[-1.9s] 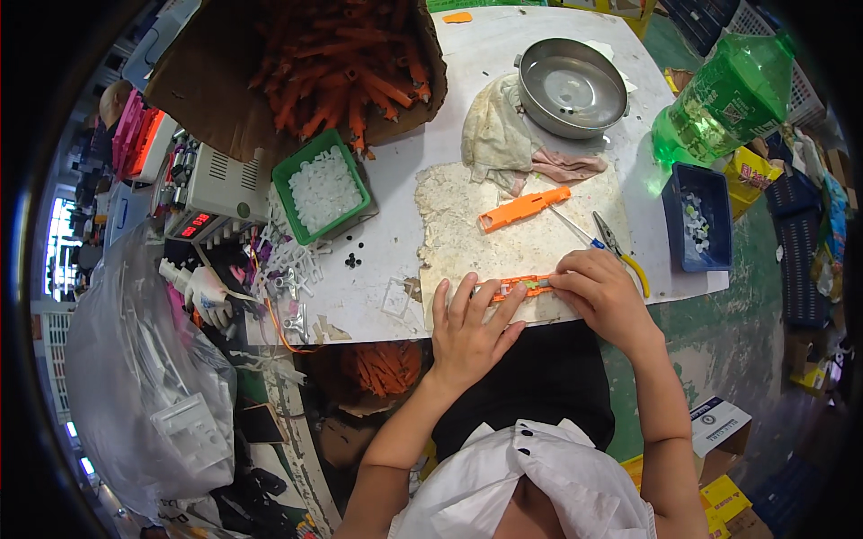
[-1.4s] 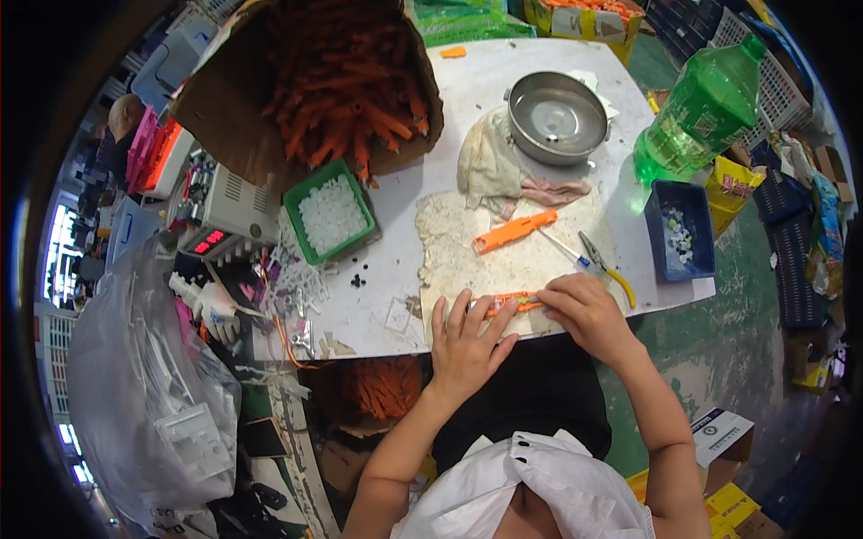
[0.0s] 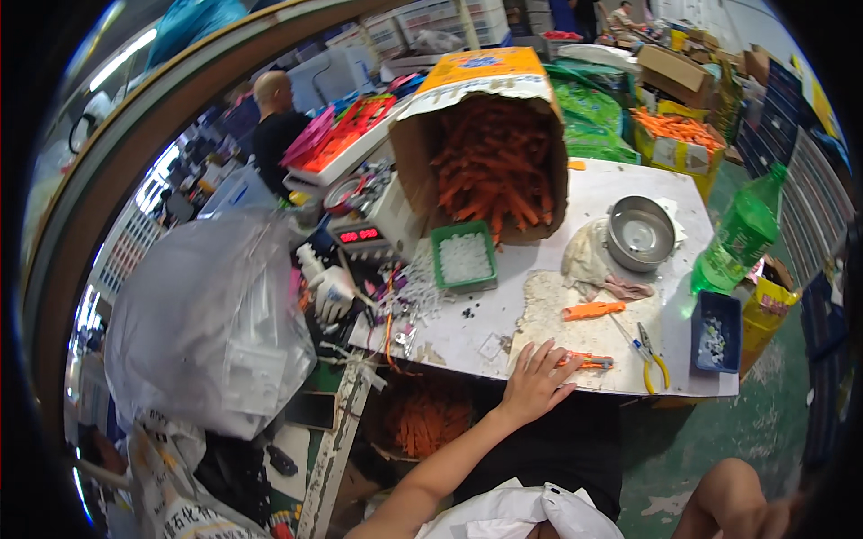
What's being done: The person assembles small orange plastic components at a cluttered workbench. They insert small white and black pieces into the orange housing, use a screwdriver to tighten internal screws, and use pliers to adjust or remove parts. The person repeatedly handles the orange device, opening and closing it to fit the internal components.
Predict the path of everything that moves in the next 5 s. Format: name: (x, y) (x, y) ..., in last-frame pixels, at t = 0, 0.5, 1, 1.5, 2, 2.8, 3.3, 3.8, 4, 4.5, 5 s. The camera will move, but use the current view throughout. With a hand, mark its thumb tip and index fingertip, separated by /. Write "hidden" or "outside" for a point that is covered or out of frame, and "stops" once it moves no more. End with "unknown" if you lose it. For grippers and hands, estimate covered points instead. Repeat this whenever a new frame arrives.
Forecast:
orange plastic housing cover: (593, 310) (593, 310) (593, 310) (593, 310) (590, 310) (571, 359) (582, 360) stops
left hand: (572, 386)/(580, 357) (582, 391)/(591, 363) (561, 397)/(570, 371) (554, 394)/(560, 367) (545, 390)/(551, 366) (552, 377)/(554, 353) stops

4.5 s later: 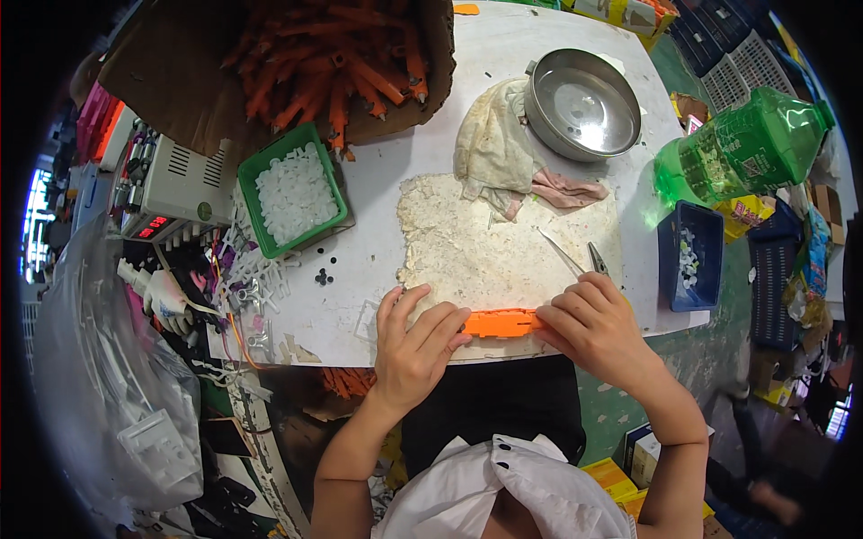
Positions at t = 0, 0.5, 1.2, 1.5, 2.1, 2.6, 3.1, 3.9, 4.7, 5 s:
orange plastic housing cover: (503, 322) (505, 322) (492, 305) (494, 306) (509, 319) (505, 320) (502, 321) (489, 320) (500, 337) (525, 386)
orange housing base with internal components: (503, 333) (504, 334) (496, 326) (495, 327) (506, 330) (505, 329) (500, 331) (491, 323) (496, 337) (521, 382)
left hand: (465, 337)/(463, 312) (463, 337)/(461, 312) (452, 329)/(435, 304) (453, 331)/(438, 305) (463, 337)/(452, 311) (466, 335)/(461, 309) (464, 333)/(462, 309) (464, 321)/(462, 306) (453, 344)/(459, 324) (483, 390)/(477, 369)
right hand: (542, 332)/(548, 315) (542, 338)/(548, 317) (529, 340)/(536, 315) (524, 333)/(529, 315) (552, 322)/(557, 299) (541, 334)/(543, 308) (542, 333)/(543, 316) (507, 314)/(521, 295) (529, 345)/(535, 323) (584, 381)/(554, 363)

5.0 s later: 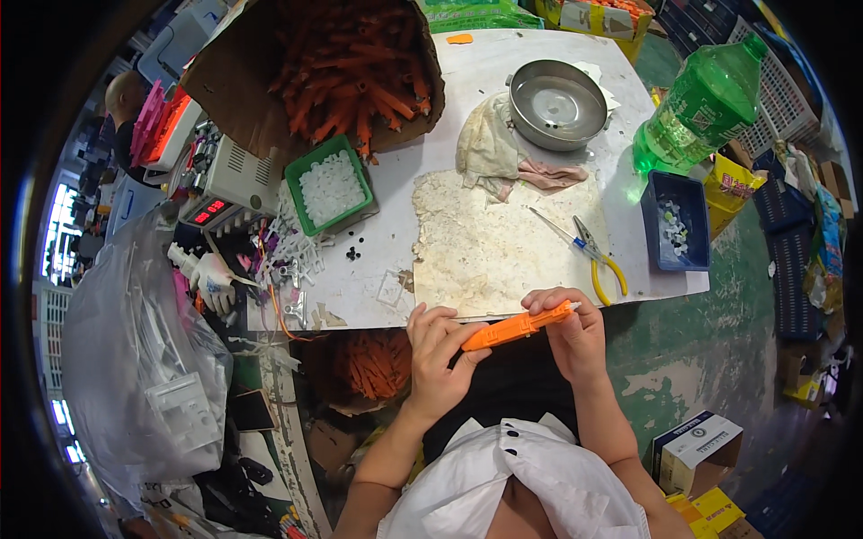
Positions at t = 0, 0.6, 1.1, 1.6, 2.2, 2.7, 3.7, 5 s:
orange plastic housing cover: (516, 325) (533, 343) (506, 328) (454, 318) (408, 346) (425, 360) (594, 370) (522, 245)
orange housing base with internal components: (518, 333) (537, 347) (513, 331) (460, 318) (405, 350) (422, 364) (598, 373) (526, 245)
red and yellow power lead: (282, 323) (282, 323) (282, 323) (282, 323) (282, 323) (282, 323) (469, 362) (514, 341)
left hand: (488, 350)/(481, 327) (518, 366)/(532, 364) (482, 354)/(521, 352) (446, 349)/(482, 338) (402, 378)/(435, 359) (425, 391)/(453, 372) (585, 402)/(597, 394) (515, 277)/(496, 247)
right hand: (569, 319)/(544, 309) (560, 296)/(535, 310) (520, 267)/(493, 271) (610, 325)/(594, 329) (584, 266)/(580, 255) (581, 250)/(573, 239) (616, 337)/(612, 329) (525, 289)/(545, 286)

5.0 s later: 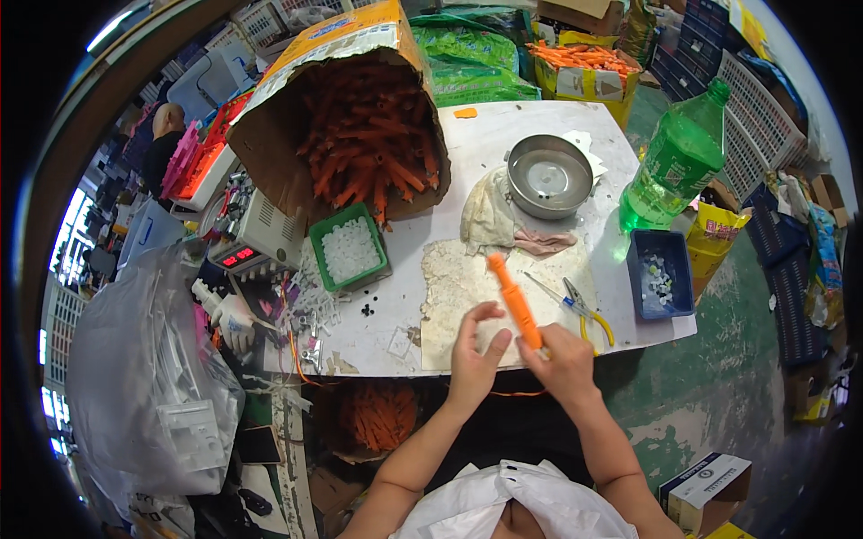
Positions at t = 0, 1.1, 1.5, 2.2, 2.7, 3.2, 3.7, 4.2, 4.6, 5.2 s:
orange plastic housing cover: (516, 305) (572, 230) (571, 228) (568, 223) (580, 208) (573, 231) (567, 233) (564, 232) (570, 228) (571, 234)
orange housing base with internal components: (520, 305) (577, 230) (576, 228) (573, 223) (585, 209) (577, 232) (572, 234) (568, 232) (574, 229) (575, 235)
red and yellow power lead: (512, 393) (540, 373) (541, 374) (541, 371) (543, 371) (543, 373) (553, 372) stops
left hand: (510, 332)/(493, 307) (480, 311)/(484, 304) (484, 312)/(486, 308) (485, 310)/(487, 303) (482, 311)/(486, 305) (488, 312)/(490, 304) (494, 161)/(486, 152) (485, 192)/(472, 174) (492, 197)/(482, 179) (500, 155)/(502, 155)
right hand: (520, 343)/(537, 340) (571, 261)/(587, 271) (569, 260)/(585, 269) (569, 254)/(584, 262) (577, 245)/(589, 254) (573, 262)/(587, 270) (568, 267)/(582, 276) (565, 265)/(578, 275) (568, 260)/(581, 268) (571, 269)/(585, 279)

